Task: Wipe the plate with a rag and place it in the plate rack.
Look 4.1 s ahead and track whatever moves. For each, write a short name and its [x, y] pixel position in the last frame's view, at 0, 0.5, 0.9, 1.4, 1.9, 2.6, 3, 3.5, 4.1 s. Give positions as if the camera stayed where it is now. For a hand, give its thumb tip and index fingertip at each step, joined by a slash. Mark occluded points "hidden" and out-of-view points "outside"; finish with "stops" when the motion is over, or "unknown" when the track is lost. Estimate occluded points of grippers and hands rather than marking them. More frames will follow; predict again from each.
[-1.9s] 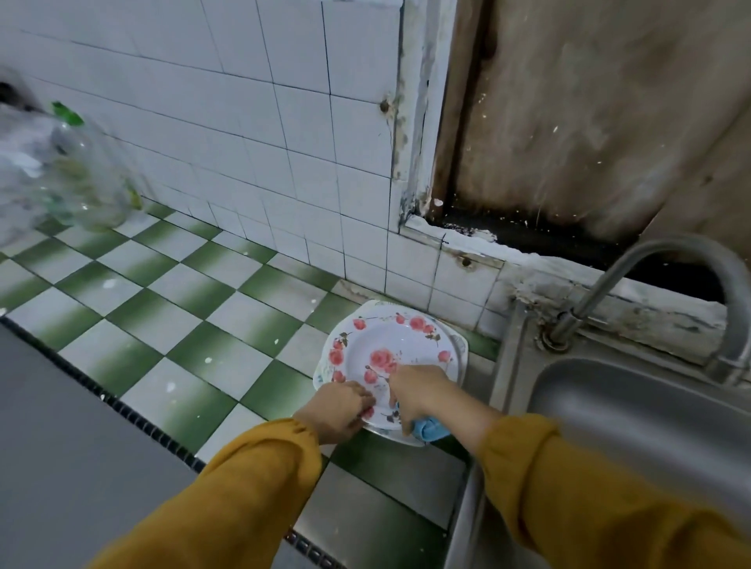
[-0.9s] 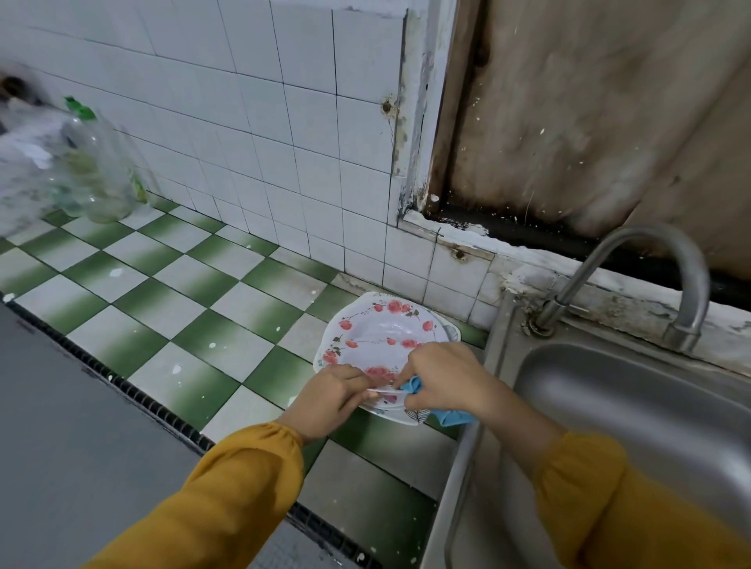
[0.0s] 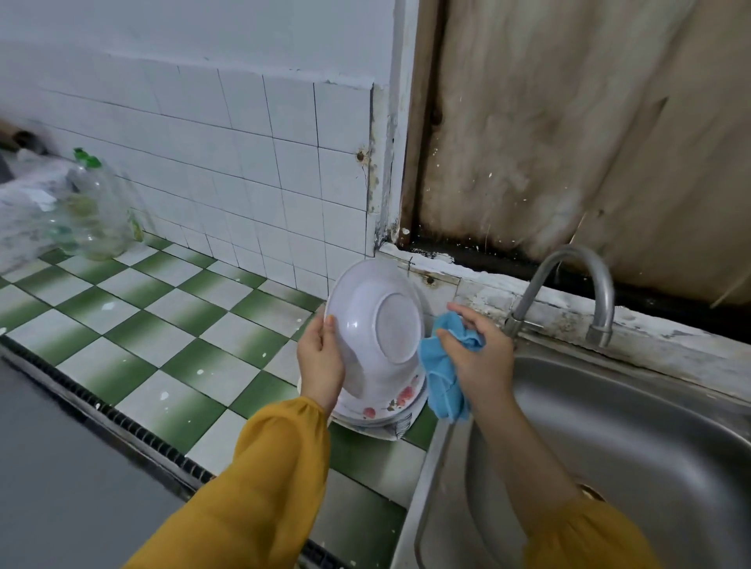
blue rag: [444, 370] [521, 329] [644, 413] outside outside outside outside outside outside
white plate with red roses: [378, 330] [514, 411] [673, 463] outside outside outside outside outside outside
left hand: [329, 316]/[337, 308] [464, 346]/[466, 315] [608, 403]/[619, 361] outside [669, 471]/[696, 445] outside [709, 438]/[701, 383] outside outside
right hand: [440, 332]/[448, 304] [543, 296]/[531, 272] [652, 359]/[648, 363] outside outside outside outside outside outside

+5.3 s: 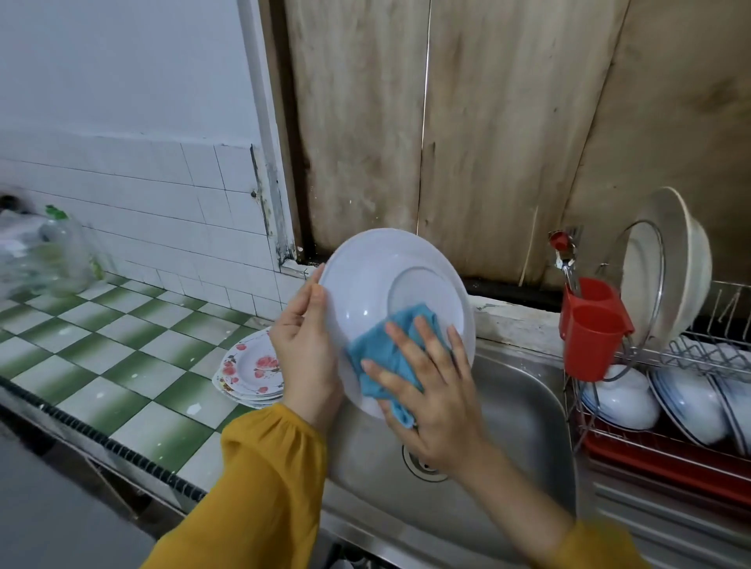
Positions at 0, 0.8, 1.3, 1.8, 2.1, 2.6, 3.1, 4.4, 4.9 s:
blue rag: [385, 355] [510, 310] [466, 349] [363, 363] [370, 325] [331, 355] [317, 406] [349, 338] [316, 374]
white plate with red roses: [394, 323] [414, 334] [411, 372] [406, 383] [415, 381] [392, 388] [354, 379] [341, 365] [351, 366]
left hand: [320, 288]/[325, 269] [313, 318]/[346, 338] [334, 351]/[358, 357] [345, 315]/[355, 290] [352, 324]/[365, 300] [317, 342]/[328, 315] [297, 342]/[302, 314] [295, 323]/[301, 294] [299, 322]/[303, 295]
right hand: [382, 389]/[369, 349] [523, 277]/[512, 293] [451, 323]/[449, 333] [350, 362]/[356, 310] [359, 328]/[393, 281] [318, 366]/[337, 307] [303, 420]/[303, 358] [329, 350]/[352, 298] [305, 389]/[319, 330]

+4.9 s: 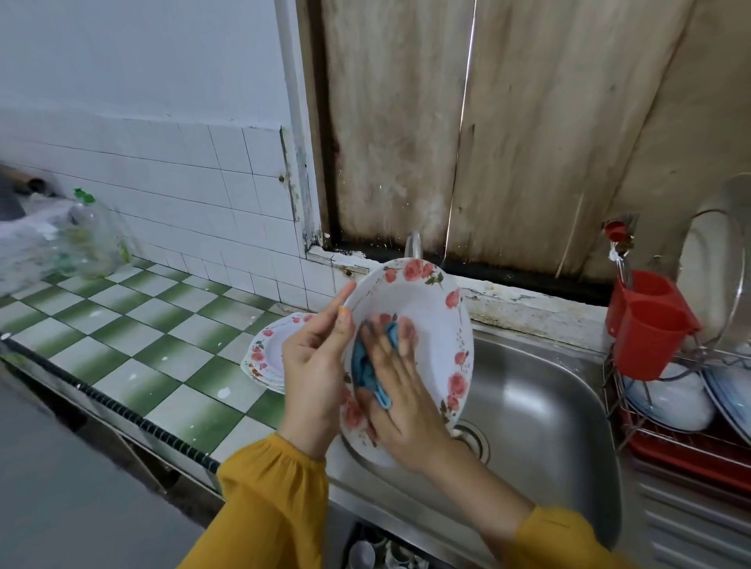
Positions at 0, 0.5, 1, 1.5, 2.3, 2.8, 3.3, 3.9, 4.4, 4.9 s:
blue rag: [366, 367] [400, 324] [384, 383] [376, 381] [454, 334] [420, 298] [441, 266] [454, 264] [364, 385] [362, 385]
white plate with red roses: [405, 360] [421, 382] [400, 363] [422, 361] [414, 359] [428, 368] [407, 355] [425, 355] [415, 343] [398, 344]
left hand: [353, 314]/[354, 285] [380, 336]/[383, 304] [346, 325]/[347, 302] [368, 321]/[370, 297] [374, 321]/[374, 291] [386, 321]/[385, 289] [368, 310]/[370, 280] [387, 308]/[388, 281] [350, 307]/[350, 276] [334, 307]/[333, 278]
right hand: [355, 381]/[369, 322] [390, 334]/[416, 283] [387, 397]/[397, 346] [366, 399]/[375, 337] [448, 339]/[480, 305] [405, 301]/[447, 254] [428, 274]/[473, 233] [438, 272]/[471, 230] [370, 404]/[369, 342] [375, 399]/[370, 341]

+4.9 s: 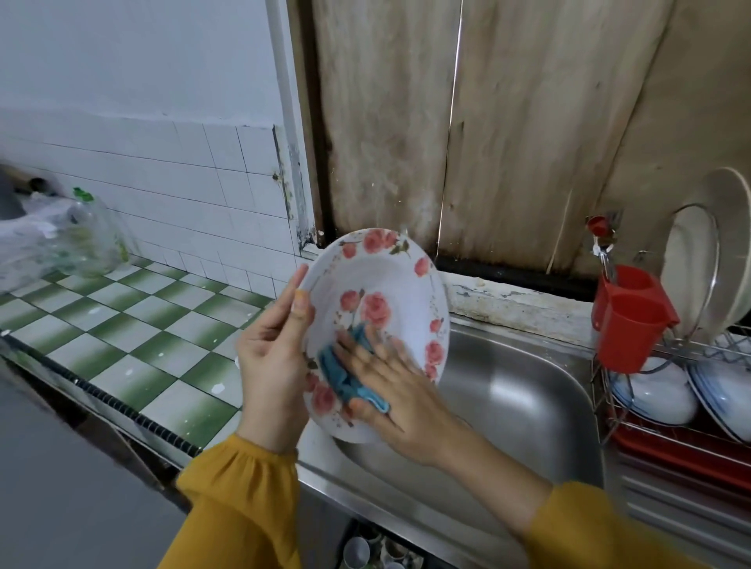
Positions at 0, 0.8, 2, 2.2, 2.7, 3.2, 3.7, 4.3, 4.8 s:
blue rag: [341, 374] [473, 302] [429, 381] [462, 323] [462, 297] [394, 339] [506, 334] [719, 361] outside
white plate with red roses: [373, 333] [401, 350] [407, 365] [431, 384] [426, 380] [425, 355] [417, 352] [532, 344] outside
left hand: [310, 296]/[311, 269] [375, 311]/[379, 281] [365, 330]/[338, 307] [392, 341]/[382, 307] [385, 343]/[379, 307] [366, 329]/[369, 296] [345, 315]/[347, 283] [484, 250]/[495, 224] outside
right hand: [354, 387]/[350, 332] [474, 301]/[478, 283] [437, 375]/[420, 352] [470, 313]/[458, 294] [465, 291]/[464, 274] [381, 364]/[380, 318] [504, 334]/[504, 305] [726, 321]/outside outside

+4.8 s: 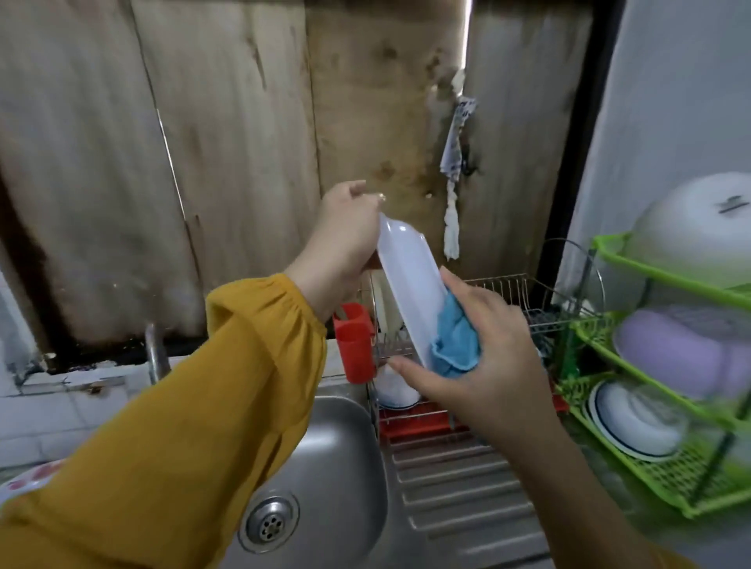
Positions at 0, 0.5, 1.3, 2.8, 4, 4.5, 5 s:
blue rag: [454, 341] [464, 311] [441, 314] [427, 320] [63, 458] [33, 540] [2, 550]
white plate with red roses: [414, 293] [443, 271] [413, 263] [404, 281] hidden hidden hidden
white plate with red roses: [29, 480] [29, 480] [29, 480] [29, 480] [29, 480] [29, 480] [14, 515]
left hand: [376, 195]/[369, 182] [426, 196]/[419, 208] [384, 268]/[380, 239] [383, 277]/[373, 236] [19, 511]/[32, 496] [4, 566]/[15, 550] outside
right hand: [392, 368]/[437, 271] [427, 326]/[459, 283] [407, 297]/[434, 270] [394, 336]/[420, 286] [58, 466]/[23, 436] outside/[1, 504] outside/[5, 541]

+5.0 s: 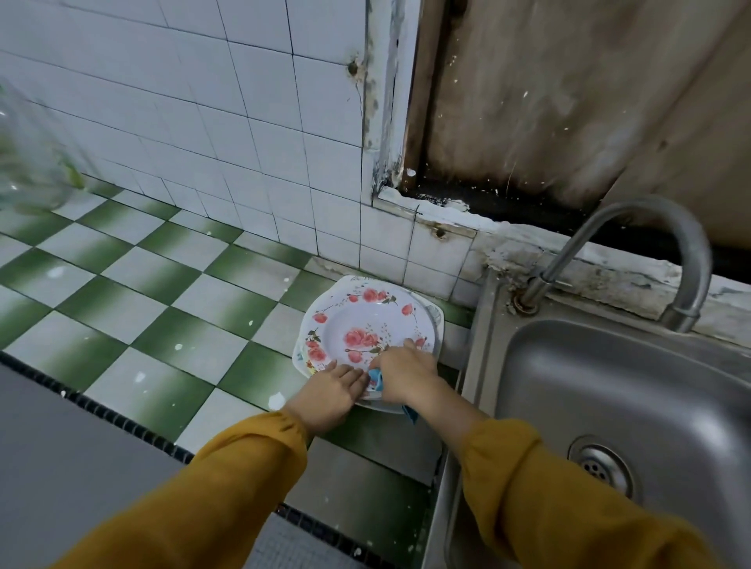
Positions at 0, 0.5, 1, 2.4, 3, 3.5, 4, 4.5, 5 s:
blue rag: [377, 379] [379, 398] [406, 355] [579, 386] outside outside outside outside outside
white plate with red roses: [365, 334] [366, 360] [375, 362] [501, 399] [708, 537] outside outside outside outside
left hand: [348, 410]/[362, 381] [366, 401]/[366, 396] [371, 363]/[373, 352] [458, 385]/[474, 351] outside outside outside outside outside
right hand: [375, 384]/[374, 367] [372, 398]/[375, 385] [397, 364]/[387, 323] [600, 351]/[602, 317] outside outside outside outside outside

